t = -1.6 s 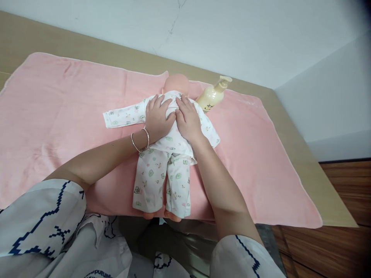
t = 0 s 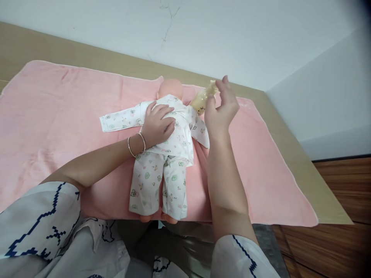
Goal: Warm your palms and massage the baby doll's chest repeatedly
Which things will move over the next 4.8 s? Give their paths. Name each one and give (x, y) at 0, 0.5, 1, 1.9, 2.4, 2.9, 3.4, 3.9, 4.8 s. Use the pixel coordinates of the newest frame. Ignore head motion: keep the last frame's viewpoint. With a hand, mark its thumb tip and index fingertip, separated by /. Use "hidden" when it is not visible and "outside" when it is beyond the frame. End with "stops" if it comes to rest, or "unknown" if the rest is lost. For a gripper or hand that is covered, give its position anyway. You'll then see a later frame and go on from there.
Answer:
left hand: (173, 122)/(174, 125) (184, 68)/(202, 75) (185, 64)/(204, 74) (163, 88)/(177, 95) (170, 85)/(190, 87) (197, 113)/(221, 89) (170, 91)/(172, 84) (168, 101)/(172, 100) (167, 103)/(172, 99)
right hand: (212, 96)/(213, 80) (204, 102)/(213, 79) (202, 103)/(209, 81) (186, 105)/(189, 93) (162, 120)/(165, 86) (196, 115)/(201, 74) (162, 112)/(155, 97) (171, 115)/(174, 105) (168, 116)/(173, 104)

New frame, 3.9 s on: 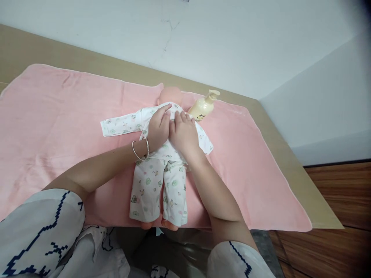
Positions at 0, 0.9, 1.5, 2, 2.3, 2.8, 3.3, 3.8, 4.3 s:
left hand: (170, 108)/(173, 106) (169, 110)/(173, 106) (170, 116)/(170, 108) (168, 117)/(168, 114) (167, 117)/(167, 111) (166, 120)/(168, 109) (166, 120)/(168, 110) (169, 122)/(173, 118) (165, 117)/(167, 111)
right hand: (171, 121)/(174, 111) (168, 121)/(173, 109) (172, 117)/(175, 110) (172, 118)/(174, 106) (172, 121)/(169, 116) (172, 122)/(167, 118) (173, 117)/(173, 107) (173, 118)/(174, 108) (169, 124)/(166, 115)

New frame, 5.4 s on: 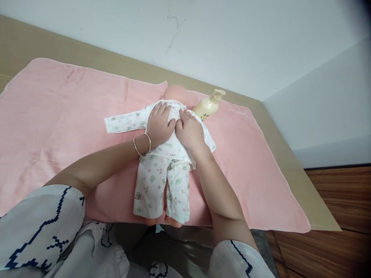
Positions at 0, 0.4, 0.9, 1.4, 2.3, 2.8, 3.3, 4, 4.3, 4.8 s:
left hand: (173, 118)/(172, 107) (174, 118)/(173, 107) (173, 118)/(173, 108) (173, 119)/(176, 113) (174, 121)/(177, 117) (175, 121)/(177, 117) (172, 121)/(175, 110) (173, 119)/(173, 108) (173, 119)/(173, 109) (175, 113)/(170, 105)

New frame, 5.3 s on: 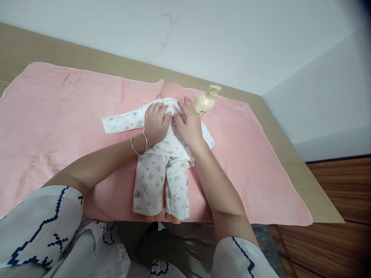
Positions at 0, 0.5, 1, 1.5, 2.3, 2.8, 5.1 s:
left hand: (170, 111)/(169, 107) (169, 115)/(170, 112) (172, 115)/(175, 115) (198, 83)/(207, 89) (189, 84)/(199, 93) (169, 93)/(184, 99) (170, 84)/(182, 80)
right hand: (175, 113)/(174, 100) (174, 116)/(172, 105) (176, 118)/(166, 112) (208, 101)/(222, 77) (203, 97)/(206, 82) (200, 101)/(206, 83) (127, 183)/(187, 102)

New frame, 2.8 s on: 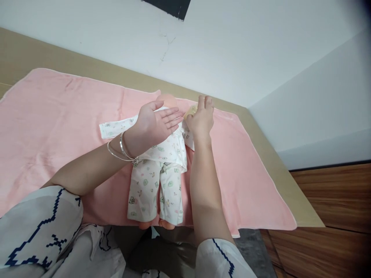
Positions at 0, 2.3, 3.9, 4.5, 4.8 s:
left hand: (165, 104)/(178, 109) (166, 99)/(176, 95) unknown
right hand: (193, 111)/(199, 96) (128, 179)/(178, 114) unknown

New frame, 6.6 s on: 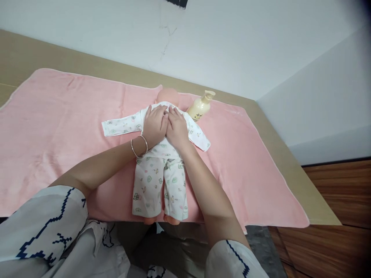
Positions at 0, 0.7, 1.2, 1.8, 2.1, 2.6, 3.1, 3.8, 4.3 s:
left hand: (169, 115)/(171, 109) (166, 110)/(168, 108) (170, 115)/(170, 110) (165, 117)/(164, 108) (169, 122)/(168, 113) (169, 118)/(169, 114) (166, 118)/(164, 108) (169, 119)/(167, 112) (170, 120)/(169, 119)
right hand: (165, 118)/(161, 110) (165, 123)/(164, 113) (155, 121)/(160, 112) (171, 117)/(171, 111) (173, 118)/(173, 109) (173, 117)/(170, 115) (175, 118)/(173, 119) (177, 117)/(173, 115) (176, 116)/(173, 114)

